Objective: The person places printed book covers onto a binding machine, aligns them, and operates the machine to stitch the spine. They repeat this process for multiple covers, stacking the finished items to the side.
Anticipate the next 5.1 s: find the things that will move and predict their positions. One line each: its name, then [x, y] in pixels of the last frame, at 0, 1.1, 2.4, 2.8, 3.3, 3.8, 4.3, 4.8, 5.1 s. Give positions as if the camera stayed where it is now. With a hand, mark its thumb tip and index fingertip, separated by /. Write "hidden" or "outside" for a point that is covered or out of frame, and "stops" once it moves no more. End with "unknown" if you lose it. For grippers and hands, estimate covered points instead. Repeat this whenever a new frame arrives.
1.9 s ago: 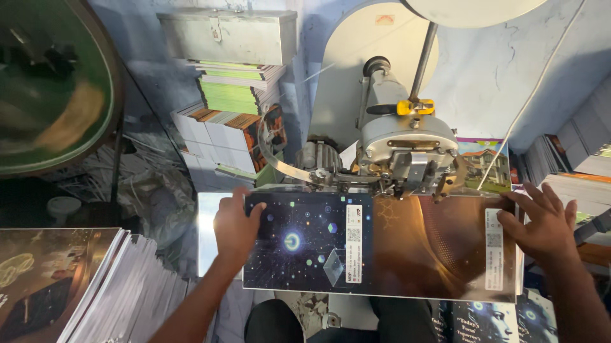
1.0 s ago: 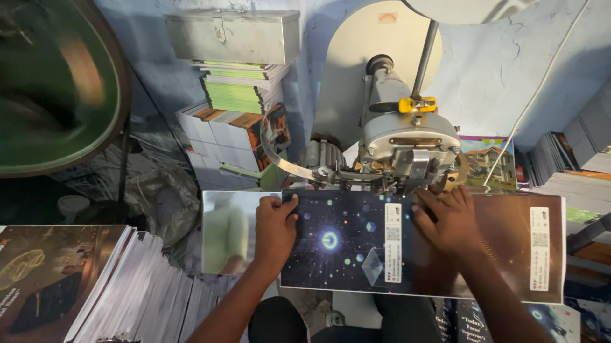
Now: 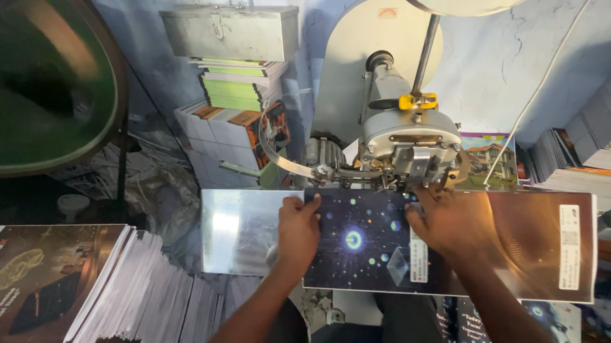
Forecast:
printed booklet with blue and brown cover: [443, 243] [474, 242] [517, 246] [525, 244] [533, 244] [538, 249] [551, 249] [596, 272] outside
left hand: [316, 216]/[320, 198] [345, 215]/[348, 198] [383, 226]/[383, 203] [390, 227]/[389, 203] [393, 228]/[392, 203] [395, 230]/[394, 204] [397, 242]/[399, 208] [399, 248]/[399, 217] [399, 249]/[399, 217]
right hand: [409, 210]/[417, 187] [429, 208]/[439, 192] [424, 215]/[433, 189] [433, 216]/[443, 195] [435, 215]/[444, 193] [501, 232]/[491, 183] [520, 225]/[513, 187] [599, 247]/outside outside

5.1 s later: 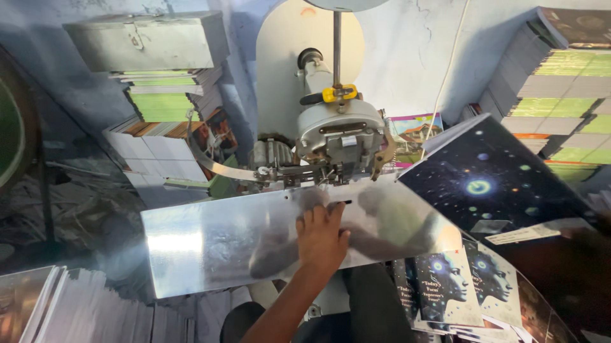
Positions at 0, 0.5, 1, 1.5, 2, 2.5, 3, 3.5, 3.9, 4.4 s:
printed booklet with blue and brown cover: [544, 238] [599, 232] [476, 281] [441, 292] [441, 292] [441, 292] [441, 292] hidden hidden hidden
printed booklet with blue and brown cover: [17, 307] [17, 307] [17, 307] [17, 307] [17, 307] [17, 307] [17, 307] [17, 307] [17, 307] outside
left hand: [348, 234]/[342, 204] [346, 234]/[340, 204] [346, 236]/[341, 205] [348, 238]/[344, 206] [346, 239]/[343, 206] [289, 243]/[282, 217] [253, 258]/[243, 232] [108, 310]/[76, 284] outside outside
right hand: [541, 225]/[556, 219] [554, 254]/[576, 249] [460, 247]/[487, 235] [454, 212]/[465, 189] [398, 218]/[400, 193] [340, 229]/[336, 206] [282, 230]/[272, 207] [273, 229]/[263, 204] stops

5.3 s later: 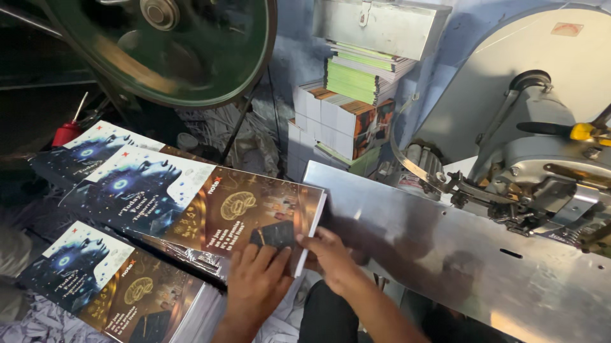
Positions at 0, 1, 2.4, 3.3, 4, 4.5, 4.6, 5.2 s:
printed booklet with blue and brown cover: [191, 205] [253, 215] [254, 210] [256, 217] [255, 206] [259, 203] [258, 200] [235, 172]
left hand: [290, 273]/[288, 248] [310, 189]/[296, 173] [195, 173]/[184, 164] [132, 221]/[134, 217] [84, 208]/[101, 199] [89, 258]/[88, 210] [89, 255]/[88, 213] [77, 164]/[59, 147]
right hand: [302, 235]/[298, 233] [385, 233]/[378, 220] [385, 242]/[379, 235] [389, 236]/[383, 233] [398, 221]/[391, 220] [403, 213]/[401, 212] [404, 212]/[402, 211] [397, 193]/[389, 189]

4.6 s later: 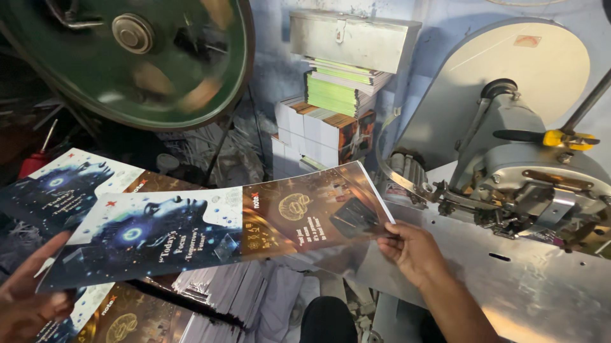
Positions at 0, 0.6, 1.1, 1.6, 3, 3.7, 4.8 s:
printed booklet with blue and brown cover: [241, 225] [211, 200] [203, 199] [204, 187] [300, 225] [331, 238] [358, 245]
left hand: [64, 292]/[63, 246] [50, 195]/[31, 179] [45, 157]/[32, 139] [68, 125]/[67, 120] [208, 157]/[209, 145] [241, 173]/[236, 174] [261, 182]/[257, 181]
right hand: [392, 225]/[389, 224] [382, 208]/[374, 205] [380, 214]/[368, 214] [371, 224]/[359, 216] [441, 225]/[439, 240] [477, 238]/[483, 254] [513, 250]/[519, 260]

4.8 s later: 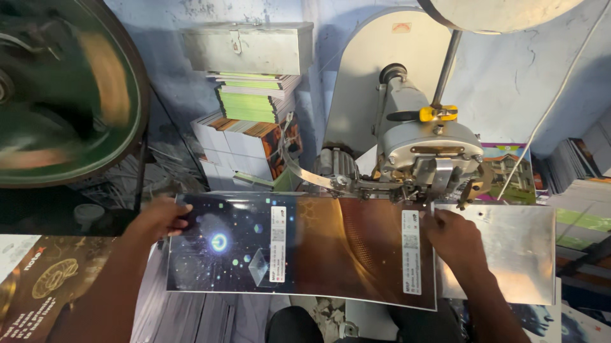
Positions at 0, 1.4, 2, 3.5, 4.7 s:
printed booklet with blue and brown cover: [296, 246] [324, 247] [355, 248] [402, 251] [448, 253]
left hand: [190, 207]/[186, 207] [213, 208]/[209, 213] [243, 208]/[227, 216] [285, 213]/[266, 222] [323, 215]/[305, 216]
right hand: [424, 215]/[432, 221] [453, 221]/[457, 206] [488, 223]/[487, 200] [447, 220]/[456, 210] [443, 222]/[456, 206]

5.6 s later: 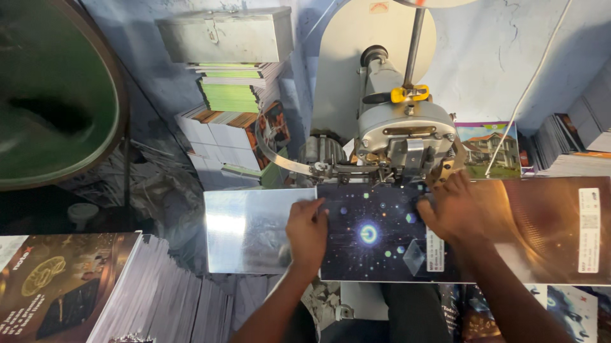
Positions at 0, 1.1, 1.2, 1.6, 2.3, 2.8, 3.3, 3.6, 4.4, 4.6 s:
printed booklet with blue and brown cover: [458, 231] [494, 229] [498, 230] [514, 230] [523, 232] [526, 231] [534, 231] [547, 236] outside outside
left hand: [324, 212]/[322, 200] [359, 206]/[360, 202] [362, 208]/[364, 202] [376, 209]/[378, 203] [382, 210]/[384, 202] [384, 213]/[386, 198] [391, 217]/[395, 196] [393, 219]/[390, 191] stops
right hand: [421, 202]/[428, 177] [405, 198]/[410, 180] [405, 198]/[411, 180] [419, 198]/[427, 177] [425, 198]/[432, 180] [500, 221]/[484, 172] [523, 221]/[507, 175] [539, 221]/[531, 180] outside outside

